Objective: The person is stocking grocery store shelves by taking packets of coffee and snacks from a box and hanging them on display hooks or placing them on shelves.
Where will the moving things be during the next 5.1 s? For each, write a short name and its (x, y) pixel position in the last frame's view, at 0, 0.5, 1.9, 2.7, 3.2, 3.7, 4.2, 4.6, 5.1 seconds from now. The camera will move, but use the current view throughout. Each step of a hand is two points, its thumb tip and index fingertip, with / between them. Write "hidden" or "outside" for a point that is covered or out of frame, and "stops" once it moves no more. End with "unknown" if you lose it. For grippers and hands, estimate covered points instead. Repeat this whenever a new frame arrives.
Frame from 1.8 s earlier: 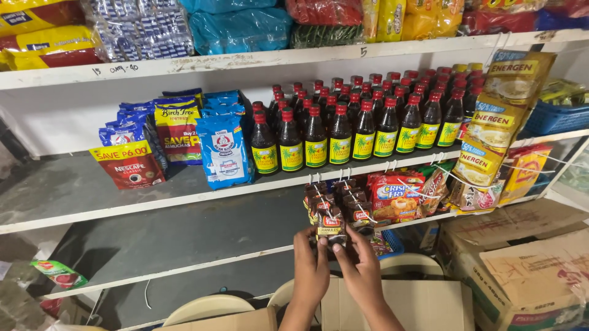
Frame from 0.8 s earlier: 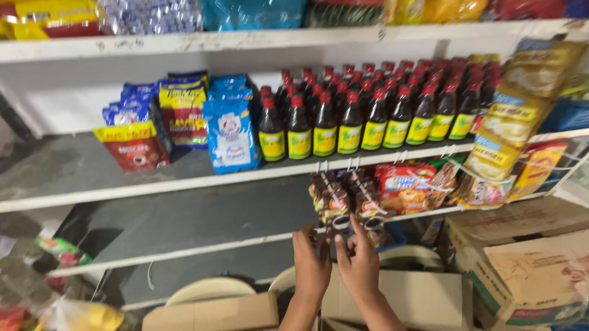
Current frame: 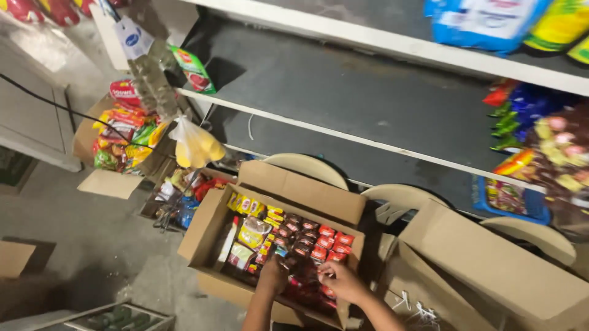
brown Great Taste coffee packet: hidden (280, 262) (300, 237) (495, 258) outside outside outside outside outside
brown Great Taste coffee packet: hidden (294, 270) (327, 244) (499, 280) outside outside outside outside outside
left hand: (286, 267)/(282, 259) (288, 269)/(279, 261) (307, 235)/(303, 225) (482, 250)/(483, 234) outside outside outside outside outside
right hand: (321, 278)/(320, 270) (289, 278)/(294, 270) (333, 244)/(338, 230) (490, 288)/(503, 263) outside outside outside outside outside

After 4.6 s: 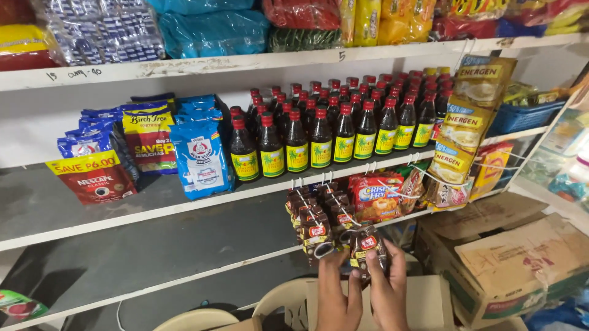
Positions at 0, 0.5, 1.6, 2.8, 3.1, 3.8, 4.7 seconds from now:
brown Great Taste coffee packet: (367, 251) (373, 250) (352, 237) hidden hidden hidden (355, 236)
left hand: (354, 271)/(345, 250) (358, 270)/(354, 243) (348, 295)/(342, 272) outside outside outside outside
right hand: (372, 254)/(376, 241) (373, 254)/(382, 234) (354, 253)/(365, 238) outside outside outside outside

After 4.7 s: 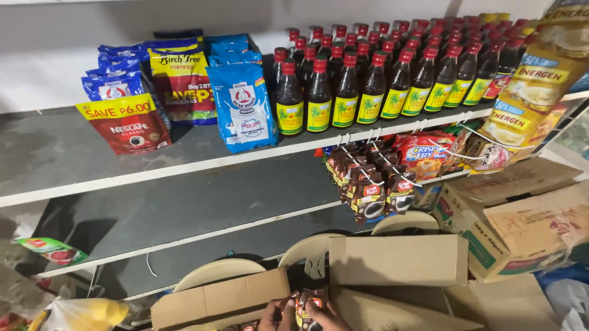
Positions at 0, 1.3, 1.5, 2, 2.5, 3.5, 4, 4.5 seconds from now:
brown Great Taste coffee packet: (312, 310) outside outside outside outside hidden hidden (403, 204)
left hand: (291, 303)/(292, 296) outside outside outside/(330, 326) outside unknown
right hand: (309, 304)/(302, 294) outside outside outside/(342, 330) outside unknown

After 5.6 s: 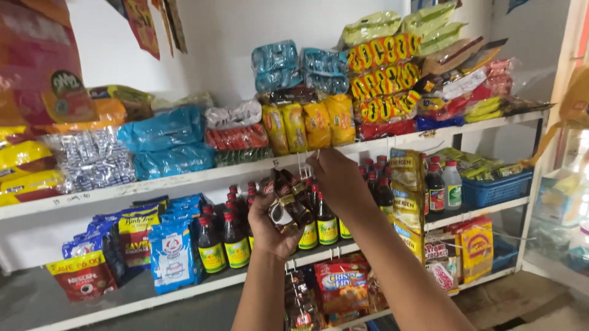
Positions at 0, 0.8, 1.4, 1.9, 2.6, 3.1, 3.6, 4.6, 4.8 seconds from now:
brown Great Taste coffee packet: (287, 210) (315, 220) (324, 194) (329, 189) (322, 193) (320, 189) (310, 184) hidden hidden
brown Great Taste coffee packet: (279, 187) (305, 244) (306, 233) (306, 228) (296, 207) (299, 201) (293, 197) outside outside
left hand: (270, 192)/(292, 179) (298, 243)/(289, 212) (302, 233)/(301, 190) (302, 226)/(301, 188) (321, 197)/(302, 168) (318, 188)/(300, 164) (304, 187)/(292, 178) outside outside
right hand: (314, 162)/(318, 164) (329, 228)/(322, 215) (338, 200)/(341, 171) (342, 192)/(345, 165) (338, 196)/(339, 185) (333, 186)/(335, 182) (319, 179)/(321, 182) outside outside

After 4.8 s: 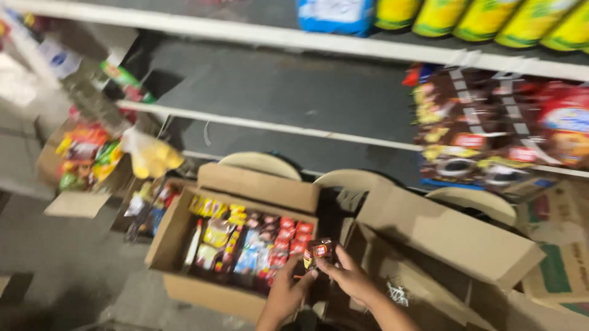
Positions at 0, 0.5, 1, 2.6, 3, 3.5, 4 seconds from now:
brown Great Taste coffee packet: (318, 255) (275, 263) hidden hidden hidden hidden hidden
brown Great Taste coffee packet: hidden hidden (249, 219) hidden (417, 183) (556, 15) (554, 16)
brown Great Taste coffee packet: hidden hidden (271, 231) (346, 218) (497, 241) outside outside
left hand: (316, 273)/(312, 256) (253, 272)/(253, 257) (245, 230)/(246, 207) unknown
right hand: (319, 262)/(317, 250) (266, 268)/(272, 246) (269, 238)/(278, 219) (346, 209)/(350, 199) (520, 247)/(508, 203) outside outside

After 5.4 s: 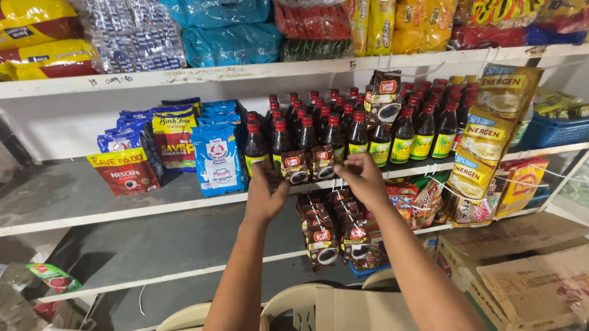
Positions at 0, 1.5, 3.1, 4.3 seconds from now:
bunch of brown coffee packets: hidden outside (286, 308) (415, 146)
bunch of brown coffee packets: hidden outside (341, 313) (508, 138)
left hand: (285, 182)/(270, 167) outside (321, 318)/(292, 285) (458, 137)/(406, 118)
right hand: (334, 170)/(349, 159) outside outside/(367, 312) (490, 157)/(496, 120)

